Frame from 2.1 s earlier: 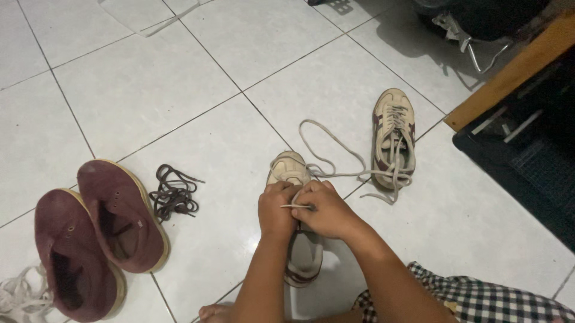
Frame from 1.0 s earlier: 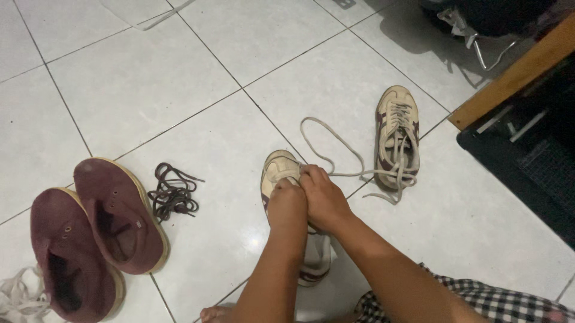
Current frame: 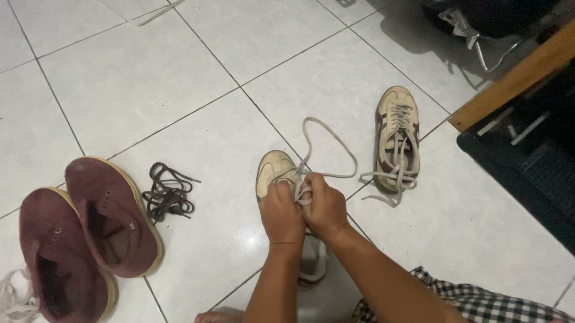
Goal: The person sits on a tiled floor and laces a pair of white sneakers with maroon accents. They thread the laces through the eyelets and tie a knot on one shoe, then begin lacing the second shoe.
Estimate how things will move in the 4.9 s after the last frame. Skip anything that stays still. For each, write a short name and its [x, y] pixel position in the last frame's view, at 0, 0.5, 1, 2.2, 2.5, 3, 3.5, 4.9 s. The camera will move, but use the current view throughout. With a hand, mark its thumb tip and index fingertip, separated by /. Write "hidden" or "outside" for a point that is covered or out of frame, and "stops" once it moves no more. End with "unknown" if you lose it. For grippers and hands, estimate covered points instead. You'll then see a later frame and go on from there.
cream sneaker with maroon accents: [293, 219] [296, 220] [291, 219] [289, 223] [290, 225] [290, 225] [287, 225] [285, 231]
off-white shoelace: [305, 176] [306, 175] [297, 179] [293, 180] [291, 185] [292, 185] [294, 193] [295, 198]
left hand: [294, 190]/[289, 189] [285, 196]/[284, 193] [285, 191]/[280, 181] [278, 206]/[269, 211] [278, 208]/[273, 201] [276, 202]/[274, 195] [272, 201]/[269, 200] [273, 209]/[269, 207]
right hand: [304, 189]/[308, 178] [304, 195]/[303, 191] [294, 195]/[295, 186] [294, 199]/[296, 192] [292, 218]/[289, 208] [295, 197]/[285, 194] [305, 190]/[307, 197] [307, 201]/[294, 186]

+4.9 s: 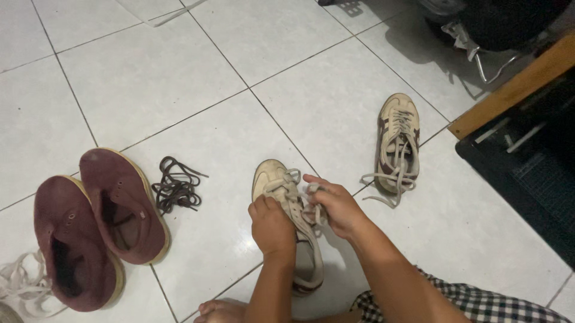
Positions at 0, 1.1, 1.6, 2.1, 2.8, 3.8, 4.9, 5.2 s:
off-white shoelace: [300, 195] [292, 198] [286, 202] [302, 199] [305, 204] [293, 202] [294, 208] [302, 205]
left hand: [278, 205]/[274, 203] [270, 196]/[269, 198] [274, 204]/[277, 195] [267, 194]/[278, 197] [269, 197]/[268, 200] [284, 206]/[278, 197] [288, 213]/[268, 193] [286, 216]/[280, 210]
right hand: [312, 197]/[299, 184] [296, 205]/[290, 203] [294, 217]/[295, 198] [309, 207]/[298, 203] [314, 207]/[308, 214] [296, 208]/[295, 193] [300, 221]/[293, 200] [305, 217]/[305, 213]

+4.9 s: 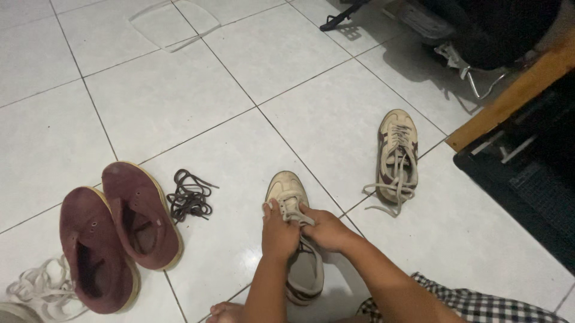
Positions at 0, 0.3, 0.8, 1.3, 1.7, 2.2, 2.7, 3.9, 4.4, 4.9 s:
off-white shoelace: [298, 215] [306, 212] [322, 210] [318, 200] [300, 194] [299, 197] [296, 200] [281, 194] stops
left hand: [292, 221]/[273, 202] [291, 223]/[286, 218] [289, 228]/[285, 221] [276, 208]/[281, 204] [300, 195]/[302, 173] [266, 203]/[264, 203] [276, 193]/[272, 205] [278, 196]/[275, 198] [274, 197]/[270, 202] [273, 197]/[270, 200]
right hand: [305, 228]/[297, 208] [309, 223]/[309, 220] [323, 191]/[304, 201] [326, 191]/[316, 190] [318, 185]/[309, 194] [318, 167]/[313, 171] [299, 181]/[295, 183] [286, 203]/[288, 197] [290, 209]/[287, 198] [289, 210]/[285, 202]

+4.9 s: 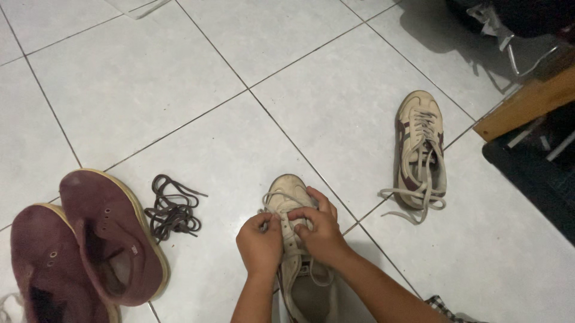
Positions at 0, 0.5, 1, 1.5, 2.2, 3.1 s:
left hand: [275, 215]/[271, 217] [278, 217]/[275, 218] [281, 218]/[276, 219] [274, 215]/[272, 222] [279, 217]/[276, 225] [291, 234]/[278, 226]

